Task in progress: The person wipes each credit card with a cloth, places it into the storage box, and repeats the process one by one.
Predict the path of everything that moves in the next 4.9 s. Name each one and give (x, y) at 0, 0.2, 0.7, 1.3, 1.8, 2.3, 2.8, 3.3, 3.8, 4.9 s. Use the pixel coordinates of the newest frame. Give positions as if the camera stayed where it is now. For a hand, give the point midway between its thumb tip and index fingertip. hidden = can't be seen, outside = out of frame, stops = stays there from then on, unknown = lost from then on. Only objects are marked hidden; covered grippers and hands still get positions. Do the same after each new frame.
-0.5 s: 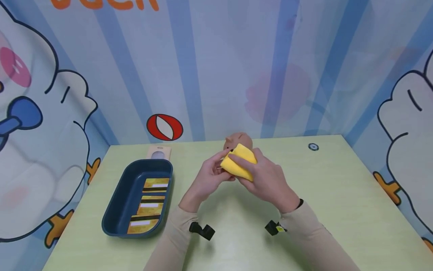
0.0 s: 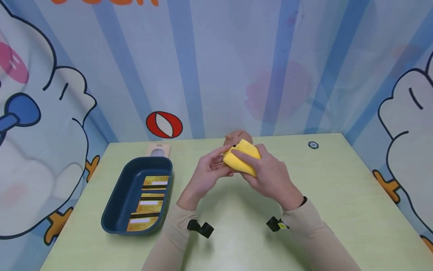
yellow cloth: (242, 157) (244, 155) (249, 153) (254, 150) (256, 149) (258, 147) (259, 146) (258, 147) (257, 148) (237, 161)
left hand: (230, 154) (227, 153) (220, 150) (216, 149) (216, 147) (217, 150) (218, 151) (219, 153) (221, 154) (230, 157)
right hand: (235, 161) (237, 160) (240, 158) (246, 154) (247, 153) (248, 151) (249, 151) (249, 151) (248, 152) (228, 165)

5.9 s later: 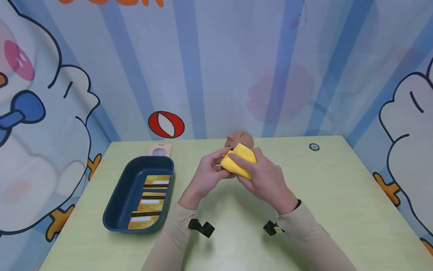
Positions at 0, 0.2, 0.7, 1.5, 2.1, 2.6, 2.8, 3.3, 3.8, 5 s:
yellow cloth: (239, 160) (241, 159) (245, 156) (256, 152) (263, 151) (276, 158) (281, 163) (288, 174) (289, 176) (292, 177)
gold credit card: hidden hidden (225, 157) (228, 155) (222, 159) (198, 164) (188, 168) (155, 180) (147, 206) (146, 216)
left hand: (231, 157) (231, 156) (225, 152) (219, 150) (215, 154) (194, 156) (184, 160) (155, 171) (150, 194) (150, 208)
right hand: (231, 165) (233, 164) (237, 160) (246, 155) (253, 155) (265, 158) (270, 161) (276, 169) stops

